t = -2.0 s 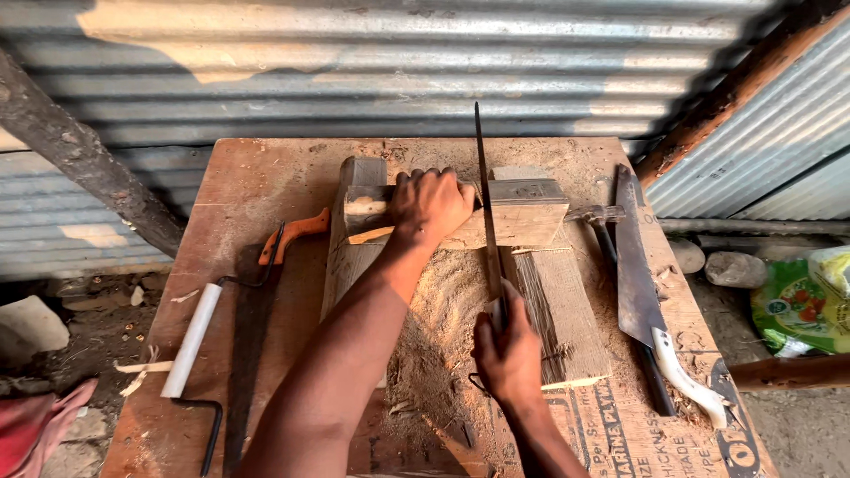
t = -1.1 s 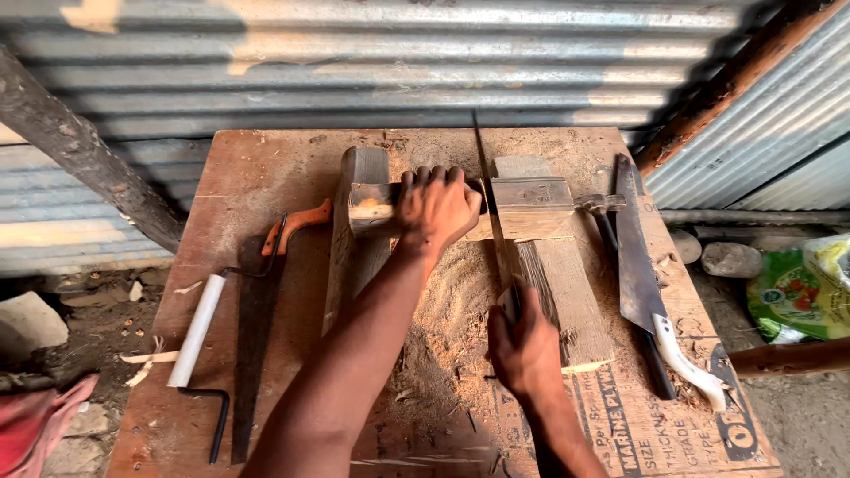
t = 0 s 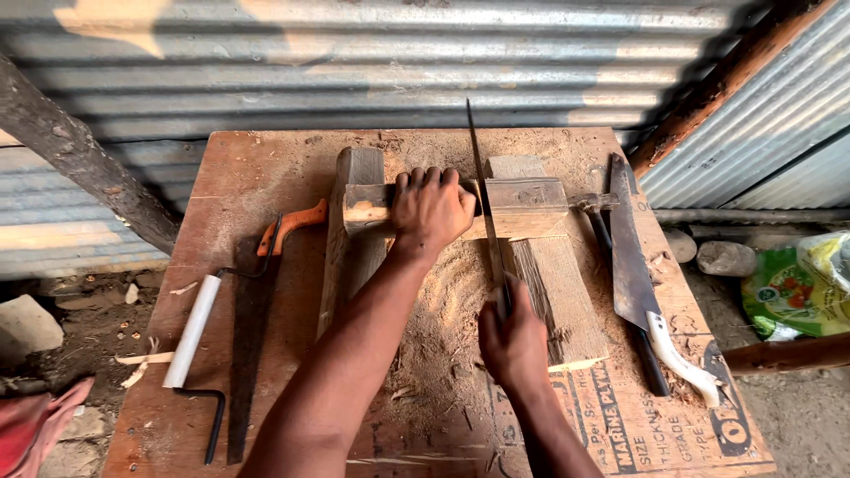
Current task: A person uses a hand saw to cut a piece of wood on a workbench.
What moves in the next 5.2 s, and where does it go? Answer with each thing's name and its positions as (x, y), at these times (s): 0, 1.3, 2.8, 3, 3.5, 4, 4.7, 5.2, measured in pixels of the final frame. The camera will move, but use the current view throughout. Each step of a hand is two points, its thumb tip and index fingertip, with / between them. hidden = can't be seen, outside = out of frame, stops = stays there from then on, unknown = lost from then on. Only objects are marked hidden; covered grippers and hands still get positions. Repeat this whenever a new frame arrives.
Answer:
hand saw with pale grip: (491, 239) (492, 276) (488, 224) (489, 248) (492, 241) (490, 236) (493, 274) (496, 267)
right hand: (497, 310)/(500, 284) (493, 352)/(495, 328) (490, 289)/(494, 269) (491, 321)/(497, 298) (484, 306)/(490, 292) (488, 298)/(495, 281) (494, 348)/(501, 331) (496, 342)/(512, 305)

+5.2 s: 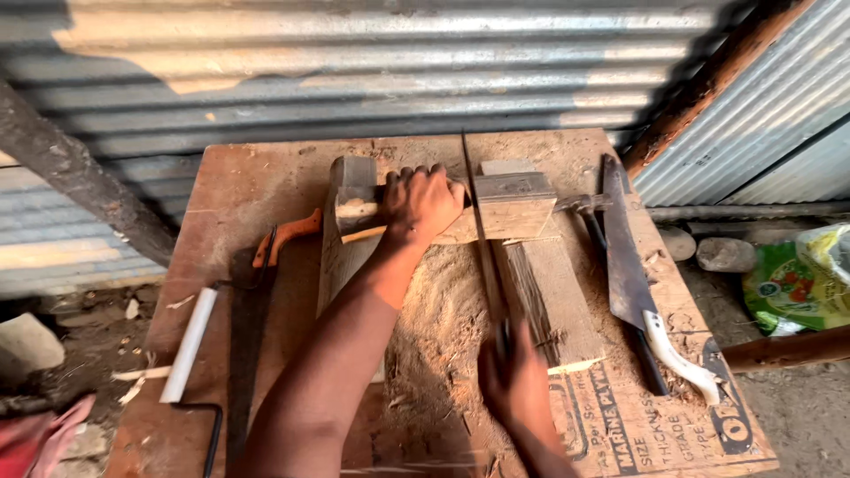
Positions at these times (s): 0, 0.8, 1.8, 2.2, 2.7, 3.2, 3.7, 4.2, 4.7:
hand saw with pale grip: (487, 268) (491, 273) (482, 235) (483, 238) (486, 264) (489, 267) (495, 261) (488, 245) (489, 270)
left hand: (452, 182)/(437, 193) (448, 169)/(439, 197) (449, 192)/(438, 185) (453, 202)/(441, 190) (452, 188)/(435, 182) (453, 188)/(439, 183) (455, 186)/(436, 169) (456, 199)/(437, 187) (458, 200)/(437, 177)
right hand: (490, 343)/(505, 306) (493, 344)/(493, 351) (474, 297)/(484, 285) (484, 294)/(493, 299) (488, 336)/(487, 336) (488, 335)/(526, 287) (496, 335)/(514, 288) (493, 303)/(498, 305) (489, 343)/(499, 320)

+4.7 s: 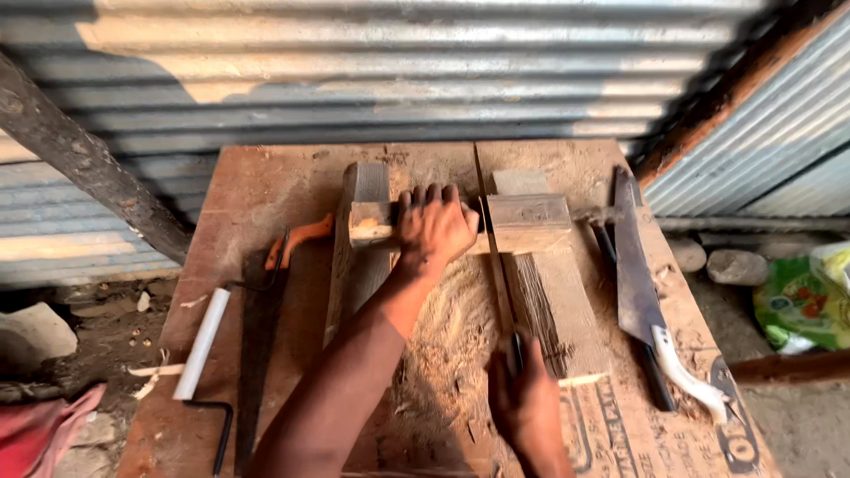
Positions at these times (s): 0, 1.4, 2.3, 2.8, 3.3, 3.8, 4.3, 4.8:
hand saw with pale grip: (499, 281) (494, 252) (492, 256) (496, 271) (496, 285) (494, 291) (494, 287) (489, 270)
right hand: (497, 355)/(507, 332) (492, 318)/(503, 314) (492, 322)/(500, 309) (494, 340)/(503, 340) (495, 358)/(504, 352) (493, 368)/(500, 362) (491, 362)/(507, 331) (487, 347)/(499, 315)

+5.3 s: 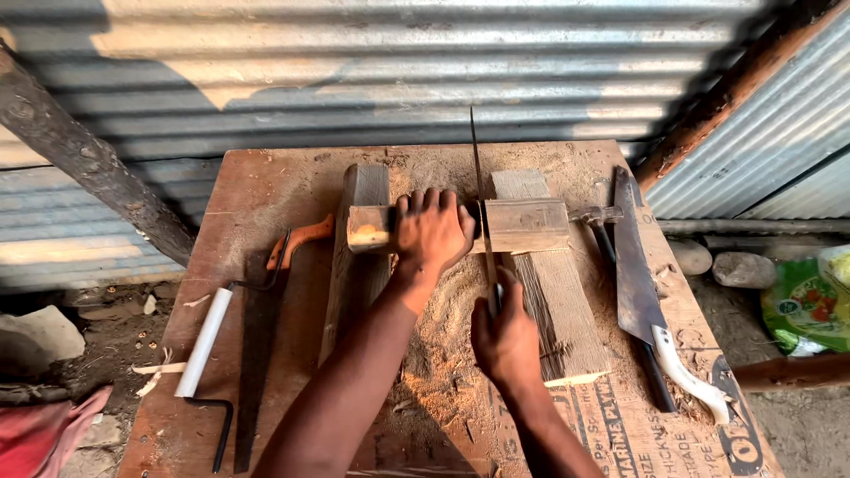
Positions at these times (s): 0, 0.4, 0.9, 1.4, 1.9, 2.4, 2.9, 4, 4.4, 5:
hand saw with pale grip: (486, 244) (494, 284) (494, 284) (494, 296) (494, 292) (492, 288) (491, 265) (486, 250) stops
right hand: (474, 306)/(488, 275) (492, 355)/(506, 324) (491, 357)/(504, 329) (493, 368)/(498, 349) (493, 363)/(502, 339) (495, 360)/(503, 330) (495, 335)/(497, 313) (483, 312)/(486, 303) (488, 310)/(492, 308) (487, 302)/(490, 306)

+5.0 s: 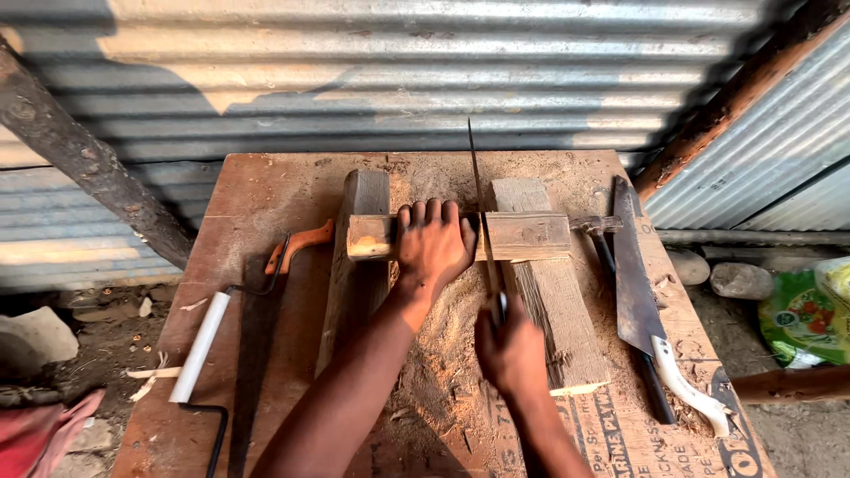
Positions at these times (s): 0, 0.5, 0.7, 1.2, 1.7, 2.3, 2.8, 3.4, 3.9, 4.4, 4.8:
hand saw with pale grip: (487, 252) (489, 272) (491, 271) (497, 323) (497, 351) (496, 317) (507, 309) (496, 298) (492, 275) (486, 254) (493, 283)
short wooden block: (458, 236) (455, 234) (459, 236) (463, 254) (460, 270) (460, 247) (458, 235) stops
left hand: (464, 224)/(450, 219) (463, 218)/(446, 206) (467, 222)/(449, 216) (472, 253)/(456, 219) (475, 295)/(460, 253) (474, 283)/(463, 210) (478, 272)/(457, 198) (470, 274)/(454, 201) (473, 269)/(454, 201) (450, 233)/(455, 198) (464, 252)/(455, 196)
right hand: (486, 309)/(489, 312) (489, 335)/(489, 335) (490, 338)/(490, 330) (489, 406)/(507, 375) (488, 432)/(507, 399) (488, 391)/(499, 365) (516, 390)/(533, 350) (500, 379)/(515, 343) (498, 336)/(506, 309) (493, 312)/(499, 289) (495, 352)/(507, 331)

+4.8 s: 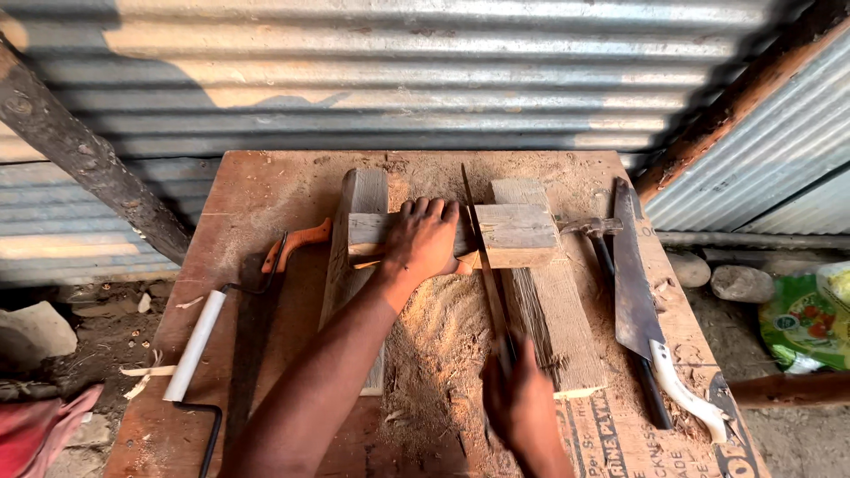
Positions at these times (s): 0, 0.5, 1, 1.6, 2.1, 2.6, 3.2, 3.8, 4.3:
hand saw with pale grip: (490, 287) (499, 318) (491, 302) (491, 295) (481, 263) (484, 260) (479, 246) (478, 243) (484, 268)
left hand: (462, 254)/(454, 198) (471, 276)/(455, 203) (470, 278)/(453, 201) (471, 277)/(455, 202) (445, 237)/(454, 198) (467, 271)/(452, 197) (446, 234)/(453, 204) (465, 271)/(452, 208) (457, 265)/(449, 206)
right hand: (492, 357)/(504, 335) (503, 399)/(524, 370) (493, 381)/(509, 351) (491, 377)/(506, 341) (483, 329)/(491, 305) (485, 322)/(494, 296) (481, 309)/(492, 288) (474, 322)/(491, 275) (490, 343)/(496, 309)

